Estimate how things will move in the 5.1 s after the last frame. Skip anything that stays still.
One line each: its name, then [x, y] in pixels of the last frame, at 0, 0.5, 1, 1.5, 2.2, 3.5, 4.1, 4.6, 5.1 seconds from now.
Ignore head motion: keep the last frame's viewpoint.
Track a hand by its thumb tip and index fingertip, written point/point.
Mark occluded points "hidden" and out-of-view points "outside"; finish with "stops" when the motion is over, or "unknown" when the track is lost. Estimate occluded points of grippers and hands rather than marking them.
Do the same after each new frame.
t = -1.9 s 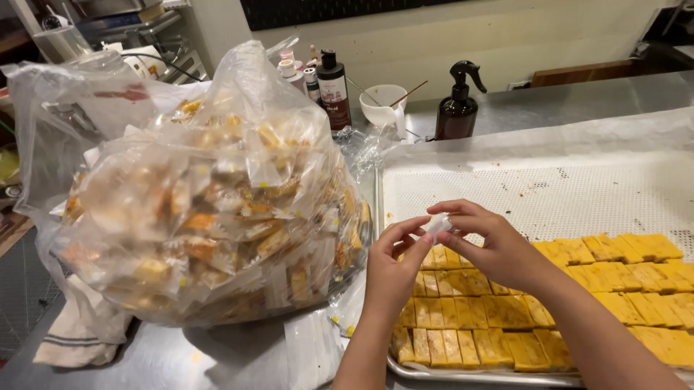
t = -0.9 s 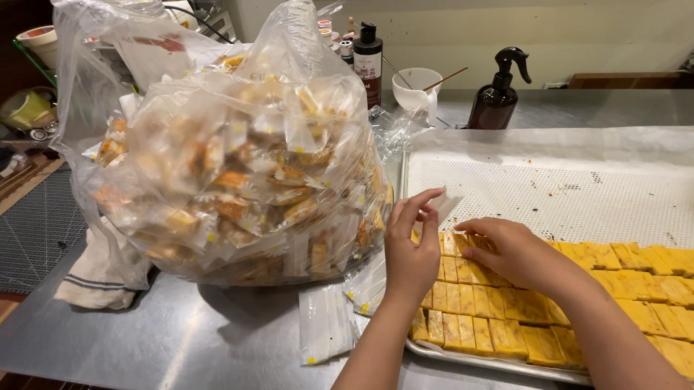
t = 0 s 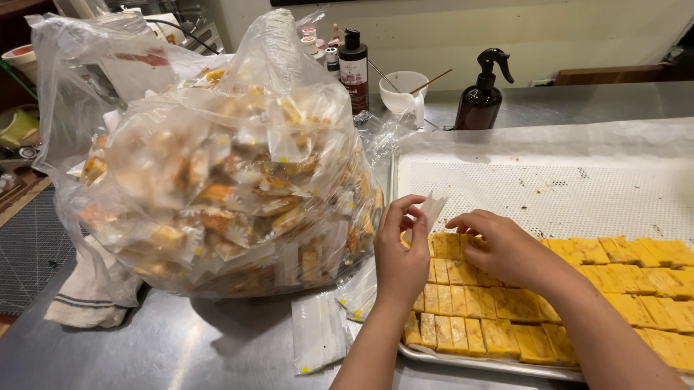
small translucent wrapper: [430, 211] [430, 210] [430, 211] [431, 212] [437, 215] [455, 224] [460, 229] [451, 224] [453, 231]
yellow rectangular snack piece: [467, 244] [469, 242] [469, 245] [473, 235] [501, 187] [484, 201] [486, 203] [482, 205] [476, 213]
left hand: [421, 220]/[424, 201] [421, 219]/[424, 200] [420, 219]/[424, 204] [421, 219]/[426, 205] [429, 224]/[434, 208] [442, 230]/[453, 219] [446, 233]/[457, 225] [439, 227]/[447, 221] [449, 231]/[447, 224]
right hand: [466, 249]/[454, 232] [466, 251]/[456, 237] [467, 257]/[455, 238] [465, 242]/[460, 234] [494, 187]/[491, 187] [475, 204]/[466, 199] [481, 198]/[466, 196] [472, 212]/[468, 202] [463, 225]/[458, 205]

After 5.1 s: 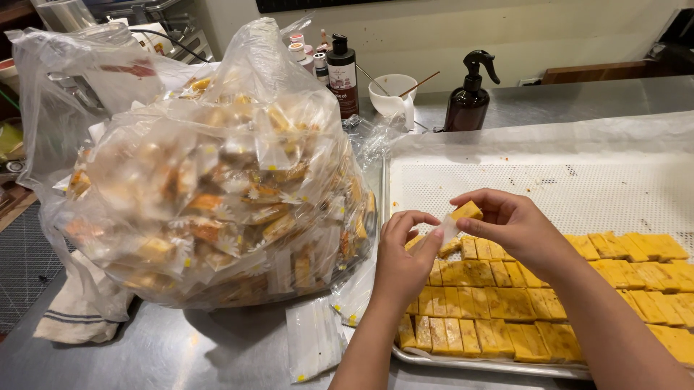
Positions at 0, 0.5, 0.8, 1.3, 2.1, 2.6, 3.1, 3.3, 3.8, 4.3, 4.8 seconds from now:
small translucent wrapper: [445, 233] [440, 247] [430, 239] [430, 239] [435, 237] [434, 236] [440, 236] [439, 236] [429, 229] [427, 229] [414, 241]
yellow rectangular snack piece: [465, 214] [452, 217] [441, 214] [443, 215] [447, 224] [442, 228] hidden hidden hidden hidden hidden
left hand: [441, 233]/[439, 225] [453, 232]/[439, 222] [442, 226]/[423, 207] [446, 228]/[432, 210] [455, 239]/[446, 218] [454, 238]/[445, 219] [459, 238]/[453, 223] [457, 240]/[453, 225] [442, 227]/[438, 219] [439, 224]/[434, 217] [421, 237]/[419, 228]
right hand: [454, 226]/[449, 206] [457, 224]/[452, 203] [473, 195]/[471, 211] [473, 224]/[464, 209] [456, 221]/[448, 212] [455, 213]/[455, 228] [451, 225]/[453, 250] [449, 225]/[445, 249] [468, 210]/[472, 224] [464, 219]/[466, 225] [453, 224]/[458, 226]

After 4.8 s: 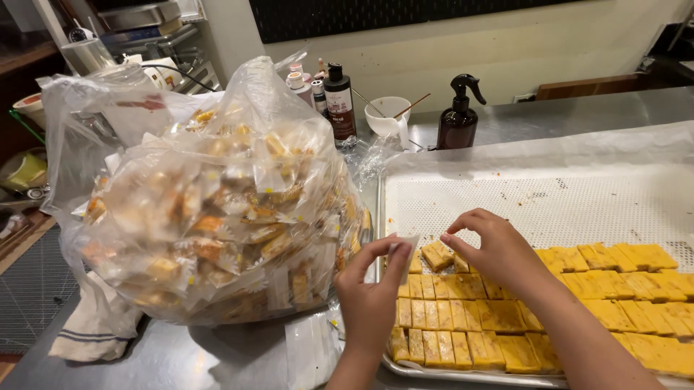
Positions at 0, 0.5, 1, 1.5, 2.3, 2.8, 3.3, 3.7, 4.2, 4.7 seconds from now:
small translucent wrapper: [400, 255] outside hidden hidden hidden hidden hidden hidden hidden hidden
left hand: [406, 251]/[405, 242] [3, 121]/[5, 126] [115, 191]/[125, 175] [74, 257]/[69, 227] [307, 360]/[316, 313] [285, 337]/[283, 316] [315, 279]/[313, 269] [350, 335]/[335, 309] [340, 332]/[336, 352] [318, 358]/[333, 332]
right hand: [443, 238]/[448, 240] [438, 248]/[438, 239] [439, 254]/[437, 246] [439, 251]/[438, 243] [439, 254]/[438, 246] [439, 255]/[436, 245] [437, 239]/[433, 243] [435, 247]/[431, 247] stops

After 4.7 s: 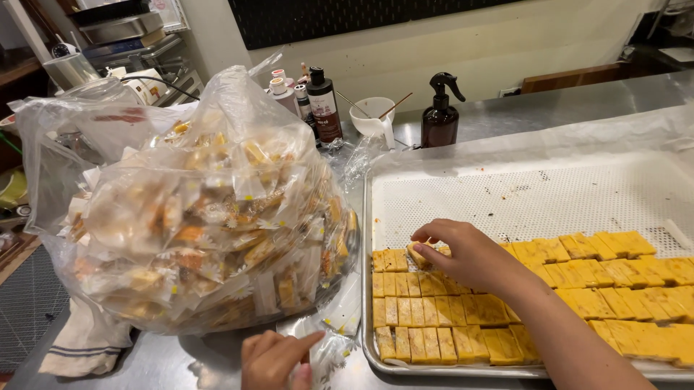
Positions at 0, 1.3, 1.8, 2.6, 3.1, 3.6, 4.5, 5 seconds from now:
small translucent wrapper: hidden [402, 250] [405, 244] [402, 247] [398, 253] [400, 252] [420, 261] [403, 254]
left hand: [306, 362]/[321, 335] [402, 248]/[405, 240] [406, 248]/[407, 241] [410, 251]/[411, 246] [400, 245]/[405, 242] [401, 248]/[405, 247] [424, 266]/[418, 256] [401, 251]/[403, 249]
right hand: [415, 248]/[415, 249] [420, 235]/[415, 227] [417, 236]/[414, 231] [412, 246]/[411, 244] [414, 249]/[408, 241] [418, 250]/[408, 240] [425, 255]/[422, 263] [435, 224]/[424, 203]

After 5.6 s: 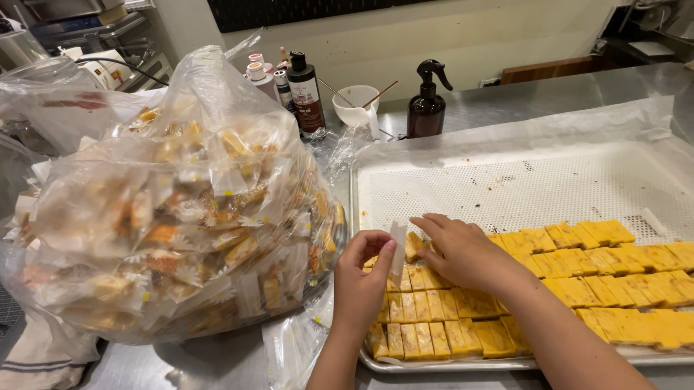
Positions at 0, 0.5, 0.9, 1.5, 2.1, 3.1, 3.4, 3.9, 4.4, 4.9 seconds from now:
right hand: [417, 250]/[412, 218] [418, 258]/[405, 245] [418, 260]/[411, 244] [419, 252]/[410, 246] [415, 254]/[403, 248] [413, 253]/[403, 253] [415, 249]/[401, 248] [425, 245]/[406, 237] [421, 255]/[412, 256] [421, 253]/[405, 252]

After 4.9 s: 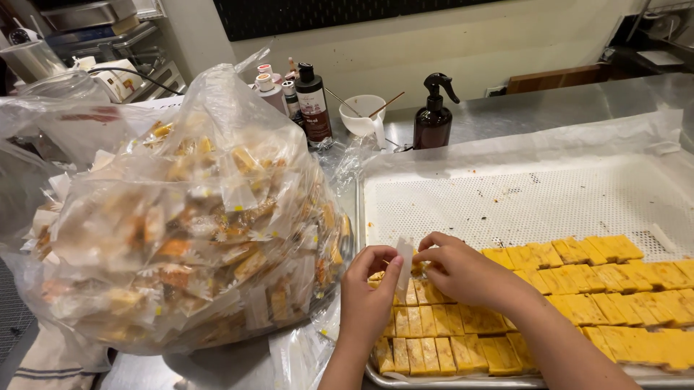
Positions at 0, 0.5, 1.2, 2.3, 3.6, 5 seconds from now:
small translucent wrapper: [403, 264] [402, 262] [413, 278] [406, 266] [406, 267] [397, 276]
yellow rectangular snack piece: [422, 264] [431, 260] [426, 239] [426, 243] [427, 247] [414, 254]
left hand: [400, 259]/[400, 259] [398, 260]/[399, 260] [410, 274]/[408, 269] [400, 267]/[399, 261] [398, 265]/[401, 263] [409, 270]/[403, 253]
right hand: [426, 268]/[410, 266] [428, 264]/[407, 256] [432, 224]/[425, 222] [423, 238]/[418, 234] [425, 231]/[416, 238] [412, 258]/[421, 246]

